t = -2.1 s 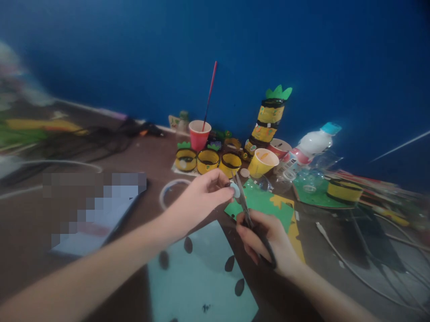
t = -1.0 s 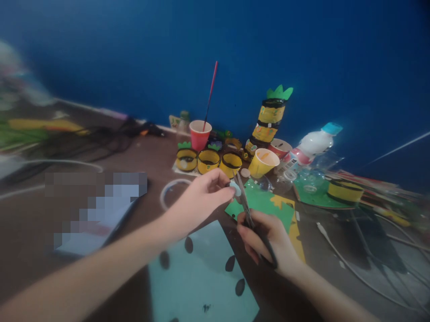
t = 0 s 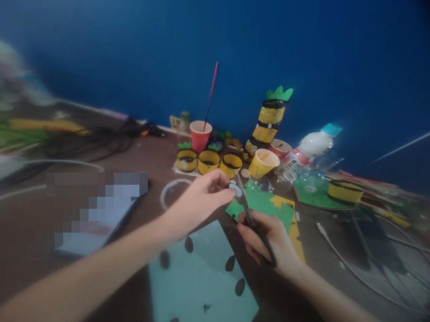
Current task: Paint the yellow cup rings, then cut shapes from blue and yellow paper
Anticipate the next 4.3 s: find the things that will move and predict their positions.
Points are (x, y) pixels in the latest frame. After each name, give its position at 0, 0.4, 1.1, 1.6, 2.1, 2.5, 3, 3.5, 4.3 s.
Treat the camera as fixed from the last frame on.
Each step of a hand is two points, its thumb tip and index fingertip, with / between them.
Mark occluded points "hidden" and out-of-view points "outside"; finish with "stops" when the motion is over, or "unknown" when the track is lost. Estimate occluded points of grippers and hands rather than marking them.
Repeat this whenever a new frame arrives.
left hand: (234, 190)/(228, 193) (233, 192)/(228, 193) (234, 192)/(227, 193) (234, 191)/(226, 192) (234, 191)/(226, 191) (233, 190)/(226, 191) (233, 190)/(224, 187) (235, 188)/(230, 183) (235, 188)/(229, 191)

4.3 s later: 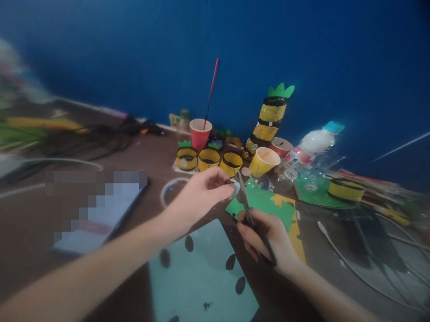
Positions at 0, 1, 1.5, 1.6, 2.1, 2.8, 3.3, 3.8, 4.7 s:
black-handled scissors: (251, 221) (250, 220) (251, 221) (250, 221) (251, 221) (251, 221) (250, 221) (250, 221) (256, 209)
small light blue oval paper cutout: (236, 188) (237, 193) (238, 194) (238, 194) (238, 194) (238, 194) (238, 194) (238, 192) (218, 190)
left hand: (235, 187)/(229, 189) (237, 193)/(231, 194) (237, 195)/(230, 196) (236, 195)/(230, 195) (236, 194)/(230, 195) (235, 195)/(230, 195) (234, 195)/(229, 194) (235, 193)/(229, 193) (222, 191)/(218, 188)
right hand: (233, 226)/(240, 232) (233, 226)/(240, 232) (233, 226)/(241, 232) (234, 225)/(241, 233) (234, 225)/(241, 232) (233, 226)/(241, 234) (233, 225)/(240, 233) (234, 226)/(241, 234) (241, 211)/(244, 218)

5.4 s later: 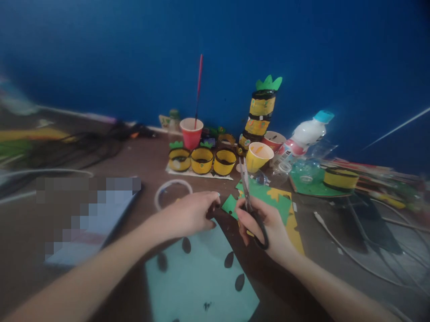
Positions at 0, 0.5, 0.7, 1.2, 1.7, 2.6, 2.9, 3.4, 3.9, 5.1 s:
black-handled scissors: (249, 205) (257, 202) (268, 204) (234, 235) (233, 225) (243, 223) (245, 219) (245, 217) (246, 215) (238, 221)
light blue paper sheet with oval holes: (200, 272) (209, 249) (201, 219) (206, 140) (178, 129) (238, 144) (234, 144) (229, 146) (227, 144) (224, 149)
left hand: (213, 224)/(219, 213) (207, 201)/(210, 200) (197, 178)/(199, 172) (176, 138)/(169, 126) (175, 134)/(177, 106) (197, 151)/(192, 138) (196, 153)/(190, 146) (198, 155)/(191, 145) (198, 155)/(190, 146) (191, 151)/(186, 137)
right hand: (235, 208)/(239, 215) (242, 204)/(242, 205) (250, 207)/(249, 203) (222, 247)/(226, 243) (220, 232)/(223, 233) (228, 231)/(230, 229) (230, 225)/(232, 226) (233, 221)/(234, 225) (233, 220)/(235, 225) (225, 227)/(230, 232)

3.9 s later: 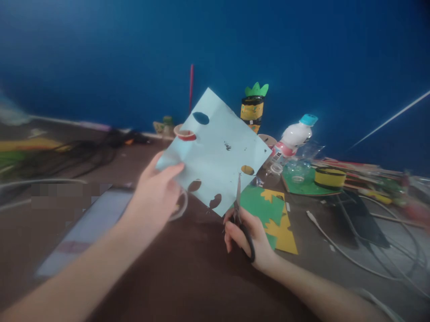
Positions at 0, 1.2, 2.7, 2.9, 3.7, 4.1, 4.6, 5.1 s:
black-handled scissors: (238, 217) (231, 223) (224, 231) (223, 235) (218, 244) (221, 238) stops
light blue paper sheet with oval holes: (214, 151) (212, 155) (201, 175) (204, 176) (208, 187) (206, 183) (215, 186) (228, 186)
left hand: (189, 161)/(182, 153) (183, 158)/(178, 145) (184, 160)/(174, 142) (185, 160)/(177, 143) (190, 165)/(183, 146) (192, 176)/(190, 151) (194, 181)/(198, 158) (200, 184)/(205, 162)
right hand: (225, 222)/(228, 227) (218, 230)/(224, 234) (212, 243)/(220, 247) (212, 247)/(219, 250) (210, 259)/(219, 262) (211, 254)/(220, 255) (214, 259)/(220, 257) (214, 260)/(219, 262)

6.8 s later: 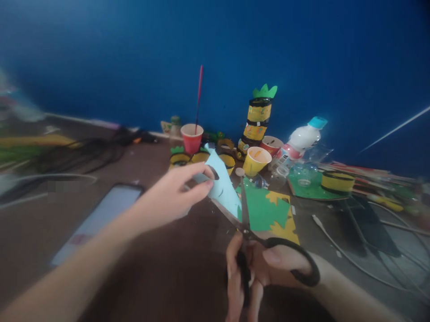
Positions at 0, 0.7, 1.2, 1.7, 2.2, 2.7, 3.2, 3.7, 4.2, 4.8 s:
black-handled scissors: (247, 234) (244, 231) (243, 229) (243, 230) (244, 228) (247, 227) (268, 236) (255, 233) (256, 226) (253, 224)
light blue paper sheet with oval holes: (222, 185) (225, 184) (239, 194) (239, 192) (241, 193) (237, 195) (219, 206) (232, 207) (236, 194) (241, 193)
left hand: (216, 184)/(211, 192) (223, 195)/(220, 198) (225, 207)/(224, 203) (224, 209)/(224, 207) (226, 205)/(224, 201) (225, 190)/(221, 200) (216, 180)/(207, 194) (222, 186)/(222, 182) (232, 188)/(234, 173) (236, 195)/(238, 186)
right hand: (263, 249)/(230, 271) (242, 248)/(227, 249) (230, 249)/(230, 250) (231, 250)/(236, 252) (230, 245)/(237, 248) (233, 241)/(236, 245) (273, 252)/(257, 275) (247, 250)/(243, 254) (242, 238)/(240, 244) (238, 236)/(240, 241)

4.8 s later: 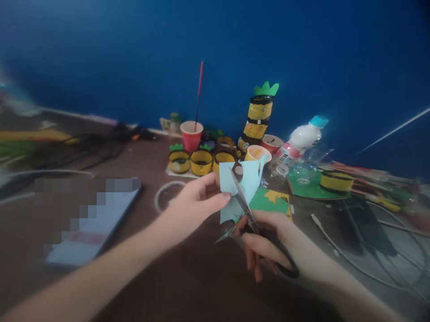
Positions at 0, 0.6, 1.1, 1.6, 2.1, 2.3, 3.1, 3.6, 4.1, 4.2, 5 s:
light blue paper sheet with oval holes: (241, 191) (235, 192) (238, 195) (252, 193) (256, 200) (256, 199) (255, 201) (253, 203) (251, 204) stops
left hand: (236, 193)/(238, 184) (236, 193)/(239, 185) (233, 193)/(235, 190) (232, 193)/(229, 197) (228, 190)/(221, 196) (229, 189)/(222, 195) (229, 192)/(222, 197) (229, 194)/(224, 198) (227, 194)/(220, 199) (227, 194)/(220, 200) (226, 187)/(219, 203)
right hand: (237, 235)/(239, 240) (237, 236)/(242, 242) (236, 235)/(245, 243) (237, 235)/(244, 241) (236, 234)/(245, 241) (237, 235)/(246, 242) (239, 234)/(246, 243) (239, 236)/(246, 244) (241, 237)/(249, 246) stops

